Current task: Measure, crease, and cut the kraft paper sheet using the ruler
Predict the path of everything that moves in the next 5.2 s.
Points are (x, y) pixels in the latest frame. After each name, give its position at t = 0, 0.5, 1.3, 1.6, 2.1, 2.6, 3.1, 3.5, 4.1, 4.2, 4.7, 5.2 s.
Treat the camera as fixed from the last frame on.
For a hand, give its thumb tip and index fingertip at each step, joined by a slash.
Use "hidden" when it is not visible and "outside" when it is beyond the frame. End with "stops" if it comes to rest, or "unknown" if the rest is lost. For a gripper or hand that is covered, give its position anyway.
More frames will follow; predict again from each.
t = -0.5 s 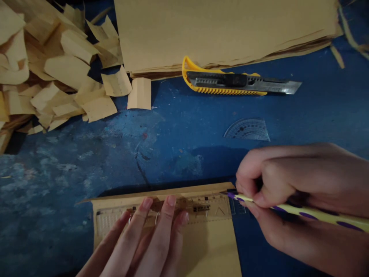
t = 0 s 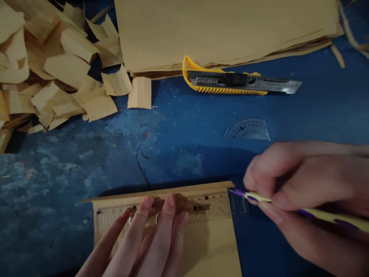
kraft paper sheet with folded edge: (166, 242) (166, 242) (176, 188) (155, 184) (148, 186) stops
clear plastic ruler: hidden hidden (188, 239) (163, 234) (165, 241) (174, 235) (176, 233) stops
yellow and purple pencil: (311, 213) (309, 248) (300, 194) (275, 191) outside (278, 268) (280, 261) (286, 265) stops
right hand: (258, 199)/(292, 216) (236, 205)/(216, 201) (256, 136)/(251, 136) (231, 133)/(223, 130) (230, 232)/(225, 243) (225, 245)/(246, 234) (230, 236)/(258, 236) (232, 237)/(263, 237) stops

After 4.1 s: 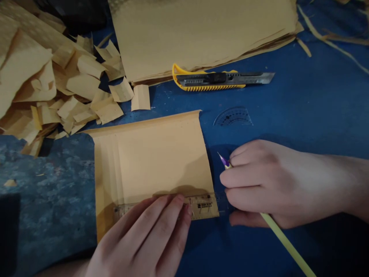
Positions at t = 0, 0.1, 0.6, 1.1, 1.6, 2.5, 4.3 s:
yellow and purple pencil: (270, 222) (269, 221) (270, 222) (271, 221) (283, 189) (292, 221) hidden
left hand: (168, 235)/(189, 210) (169, 235)/(189, 210) (172, 233)/(189, 212) (169, 233)/(187, 211) (174, 231)/(186, 214) (175, 230)/(187, 216) (158, 243)/(180, 209)
right hand: (227, 207)/(254, 206) (227, 207)/(254, 205) (227, 208)/(252, 205) (227, 208)/(252, 206) (278, 185)/(242, 199) (267, 223)/(226, 216) unknown

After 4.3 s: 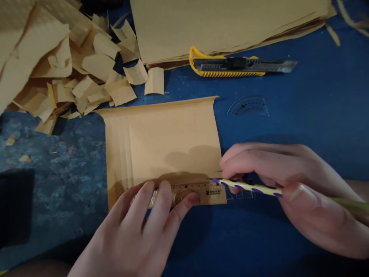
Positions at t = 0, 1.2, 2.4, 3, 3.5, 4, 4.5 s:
yellow and purple pencil: hidden (300, 198) (298, 200) (296, 198) (297, 197) (298, 197) (294, 195)
left hand: (166, 223)/(188, 193) (178, 227)/(187, 203) (187, 230)/(192, 206) (188, 231)/(194, 206) (188, 225)/(195, 204) (187, 225)/(194, 205) (185, 226)/(195, 204)

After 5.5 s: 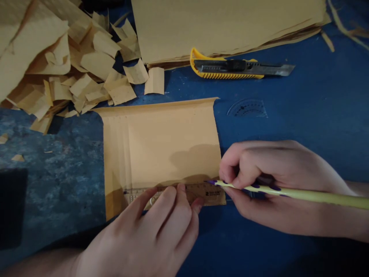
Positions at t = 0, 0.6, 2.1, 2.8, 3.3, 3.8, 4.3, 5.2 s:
yellow and purple pencil: (294, 194) (300, 187) (298, 189) (302, 187) (303, 187) (303, 186) (304, 186) (311, 178)
left hand: (184, 227)/(196, 204) (179, 227)/(198, 204) (175, 225)/(196, 203) (174, 224)/(197, 204) (174, 221)/(197, 201) (179, 220)/(197, 202) (175, 221)/(197, 203) (176, 231)/(197, 204)
right hand: (232, 181)/(250, 194) (239, 179)/(263, 191) (236, 185)/(263, 194) (240, 183)/(270, 191) (240, 185)/(271, 192) (244, 183)/(274, 192) (243, 181)/(271, 190) (246, 170)/(269, 182)

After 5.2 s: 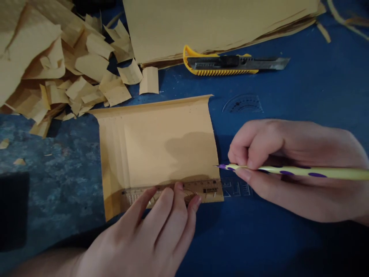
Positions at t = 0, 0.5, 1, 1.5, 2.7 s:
kraft paper sheet with folded edge: (159, 156) (159, 156) (159, 156) (159, 156) (163, 192)
clear plastic ruler: (187, 192) (195, 195) (187, 178) (181, 168) (181, 168)
yellow and purple pencil: (303, 171) (339, 227) (236, 188) (226, 187) (236, 83)
left hand: (174, 228)/(195, 201) (191, 226)/(199, 211) (190, 212)/(180, 170) (177, 182)/(167, 137) (160, 151)/(174, 149)
right hand: (240, 166)/(262, 176) (248, 175)/(238, 183) (216, 167)/(197, 152) (224, 171)/(205, 163) (230, 107)/(238, 99)

